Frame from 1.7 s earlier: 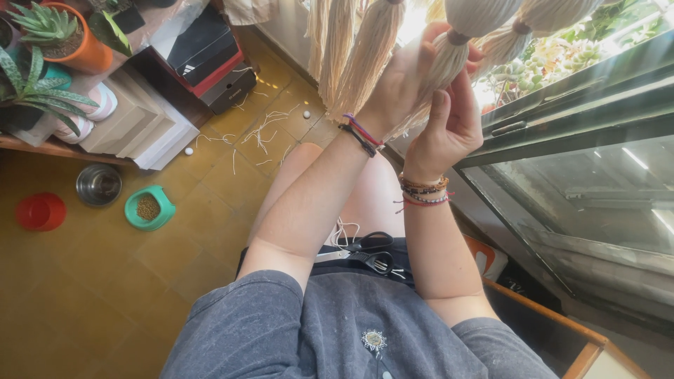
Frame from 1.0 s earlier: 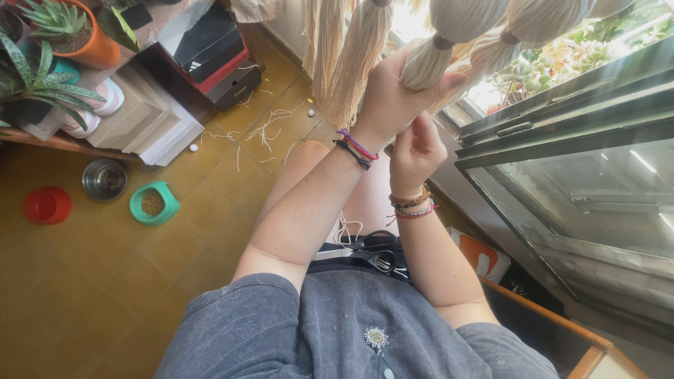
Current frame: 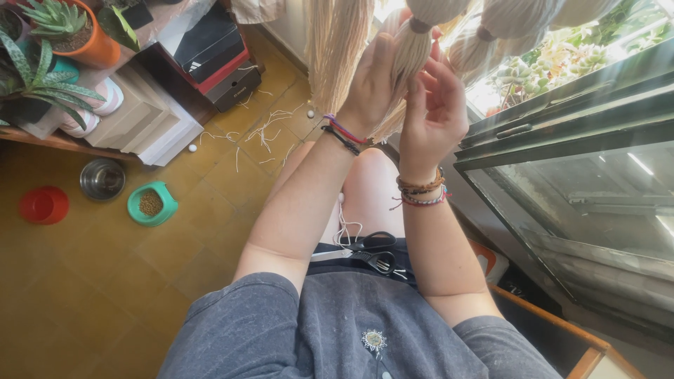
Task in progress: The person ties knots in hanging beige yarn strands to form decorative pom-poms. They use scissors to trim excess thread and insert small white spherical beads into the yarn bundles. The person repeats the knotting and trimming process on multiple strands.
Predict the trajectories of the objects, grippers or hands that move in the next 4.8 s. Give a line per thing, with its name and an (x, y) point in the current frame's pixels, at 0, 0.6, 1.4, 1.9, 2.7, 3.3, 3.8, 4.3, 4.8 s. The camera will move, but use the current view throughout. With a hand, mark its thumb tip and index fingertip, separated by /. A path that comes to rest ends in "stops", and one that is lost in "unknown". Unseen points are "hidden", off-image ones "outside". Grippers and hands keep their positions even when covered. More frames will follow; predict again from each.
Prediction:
beige yarn bundle with brown band: (411, 48) (433, 48) (390, 40) (410, 59) (436, 45) (410, 43) (439, 48) (455, 56) (434, 42)
left hand: (382, 35)/(418, 12) (468, 74)/(441, 18) (429, 52)/(402, 38) (409, 56)/(438, 42) (472, 55)/(447, 24) (405, 61)/(418, 9) (425, 57)/(435, 13) (438, 84)/(416, 39) (464, 54)/(430, 18)
right hand: (414, 79)/(427, 65) (432, 81)/(437, 116) (399, 180)/(399, 178) (405, 197)/(405, 192) (471, 107)/(478, 97) (445, 93)/(447, 77) (440, 71)/(450, 65) (452, 88)/(461, 81) (410, 127)/(411, 123)

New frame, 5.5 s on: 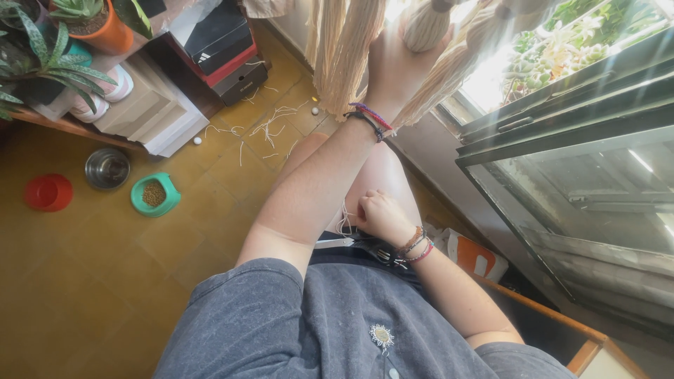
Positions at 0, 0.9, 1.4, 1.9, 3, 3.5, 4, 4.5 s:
beige yarn bundle with brown band: (427, 28) (424, 29) (402, 27) (385, 28) (359, 18) (364, 26) (358, 32) (341, 24)
short piece of cream string: (351, 215) (422, 150) (445, 85) (423, 79) (366, 74) (354, 66) (342, 58) (321, 52)
left hand: (454, 29)/(429, 36) (444, 27)/(421, 57) (433, 46)/(405, 50) (406, 55)/(392, 59) (335, 57)/(347, 66) (373, 65)/(364, 83) (326, 54)/(328, 71) (299, 45)/(298, 67)
right hand: (353, 217)/(364, 217) (441, 153)/(445, 153) (438, 86)/(428, 73) (416, 83)/(410, 41) (372, 84)/(368, 63) (345, 108)/(343, 85) (405, 58)/(394, 46) (373, 12)/(364, 10)

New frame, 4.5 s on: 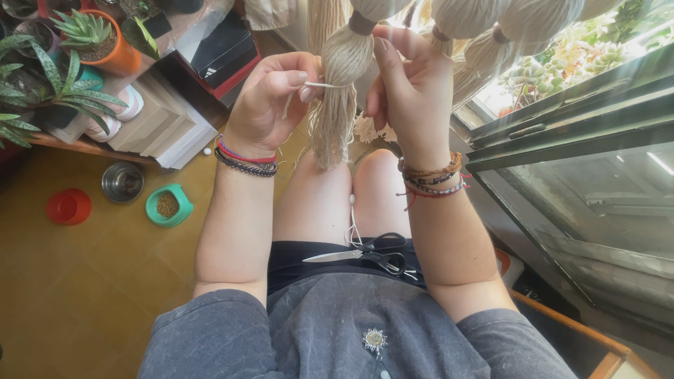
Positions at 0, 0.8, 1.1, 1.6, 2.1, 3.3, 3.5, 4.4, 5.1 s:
beige yarn bundle with brown band: (347, 55) (375, 55) (378, 59) (371, 58) (367, 48) (411, 55) (404, 48) (411, 35) (425, 48)
short piece of cream string: (327, 86) (345, 79) (346, 85) (353, 90) (344, 80) (427, 81) (437, 62) (411, 61) (410, 68)
left hand: (305, 79)/(305, 99) (328, 70)/(336, 83) (328, 75)/(335, 89) (331, 84)/(337, 99) (326, 74)/(339, 81) (380, 83)/(387, 80) (383, 62)/(377, 52) (400, 48)/(386, 55) (395, 57)/(395, 24)
right hand: (379, 41)/(369, 36) (421, 51)/(422, 53) (428, 67)/(434, 80) (394, 68)/(393, 71) (401, 45)/(401, 54) (425, 85)/(426, 87) (435, 72)/(437, 67) (418, 47)/(430, 42) (422, 67)/(426, 79)

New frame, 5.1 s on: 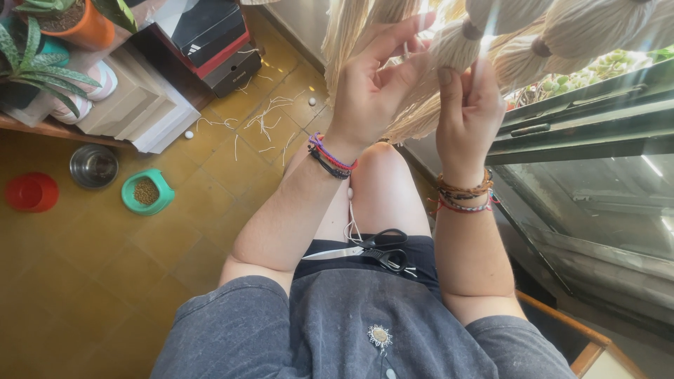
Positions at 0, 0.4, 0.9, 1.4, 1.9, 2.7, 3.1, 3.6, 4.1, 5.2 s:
beige yarn bundle with brown band: (455, 47) (456, 42) (447, 42) (448, 64) (464, 86) (469, 77) (472, 82) (490, 96) (507, 107) (517, 94)
short piece of cream string: (436, 68) (433, 62) (448, 83) (438, 106) (436, 142) (454, 115) (453, 118) (470, 136) (495, 145) (505, 134)
left hand: (424, 57)/(426, 18) (435, 50)/(425, 42) (426, 58)/(406, 68) (414, 80)/(438, 97) (431, 112)/(452, 119) (438, 129)/(443, 129) (429, 148)/(442, 153) (468, 132)/(469, 130) (478, 135)/(494, 136) (487, 127)/(497, 127)
right hand: (448, 67)/(449, 79) (450, 66)/(492, 34) (433, 69)/(452, 106) (451, 106)/(437, 125) (450, 148)/(460, 140) (471, 108)/(481, 114) (452, 125)/(469, 123) (465, 136)/(481, 148) (499, 148)/(506, 164) (514, 132)/(521, 154)

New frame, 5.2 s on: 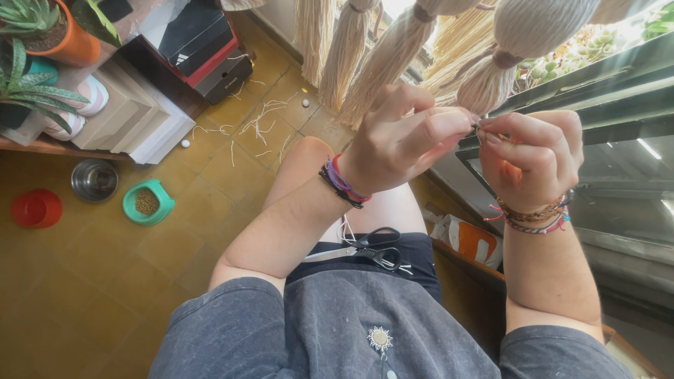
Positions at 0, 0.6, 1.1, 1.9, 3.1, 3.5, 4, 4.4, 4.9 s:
beige yarn bundle with brown band: (485, 85) (495, 90) (494, 78) (484, 72) (464, 61) (452, 57) (442, 49) (439, 46) (431, 45)
short piece of cream string: (477, 126) (480, 122) (488, 115) (483, 109) (428, 70) (440, 75) (438, 78) (433, 72) (428, 69)
left hand: (460, 120)/(465, 120) (465, 127)/(470, 118) (473, 120)/(491, 97) (472, 117)/(484, 113) (402, 48)/(408, 41) (386, 41)/(387, 46) (397, 69)/(394, 66) (380, 59)/(379, 56) (359, 49)/(358, 43)
right hand: (487, 124)/(495, 146) (487, 119)/(500, 133) (495, 110)/(506, 126) (489, 112)/(503, 114) (467, 84)/(489, 93) (485, 74)/(500, 79) (451, 86)/(462, 94) (452, 80)/(470, 88) (454, 69)/(471, 75)

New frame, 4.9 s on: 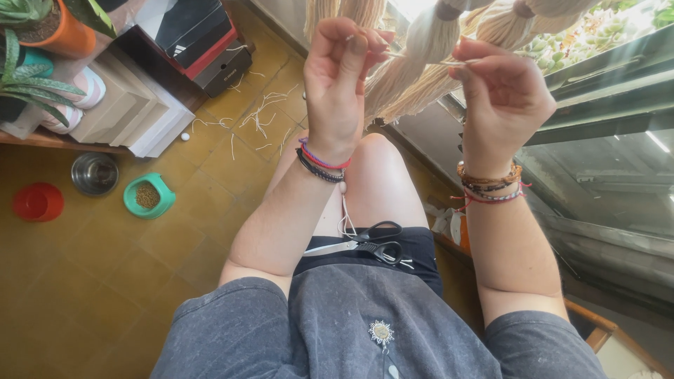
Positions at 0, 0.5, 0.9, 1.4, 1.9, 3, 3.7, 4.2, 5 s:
beige yarn bundle with brown band: (433, 36) (422, 30) (413, 43) (415, 67) (423, 86) (438, 95) (446, 102) (467, 82) (454, 97)
short piece of cream string: (430, 61) (430, 57) (411, 75) (404, 94) (412, 114) (412, 152) hidden hidden hidden
left hand: (358, 40)/(357, 34) (353, 17)/(350, 17) (380, 63)/(369, 71) (377, 90)/(375, 92) (388, 116)/(403, 122) (394, 181)/(389, 174) (498, 129)/(470, 152) (487, 137)/(483, 137) (491, 123)/(523, 112)
right hand: (456, 61)/(473, 67) (461, 60)/(474, 74) (441, 73)/(464, 75) (429, 90)/(439, 104) (426, 111)/(438, 140) (446, 135)/(425, 143) (465, 157)/(460, 178) (468, 143)/(463, 167) (456, 145)/(450, 143)

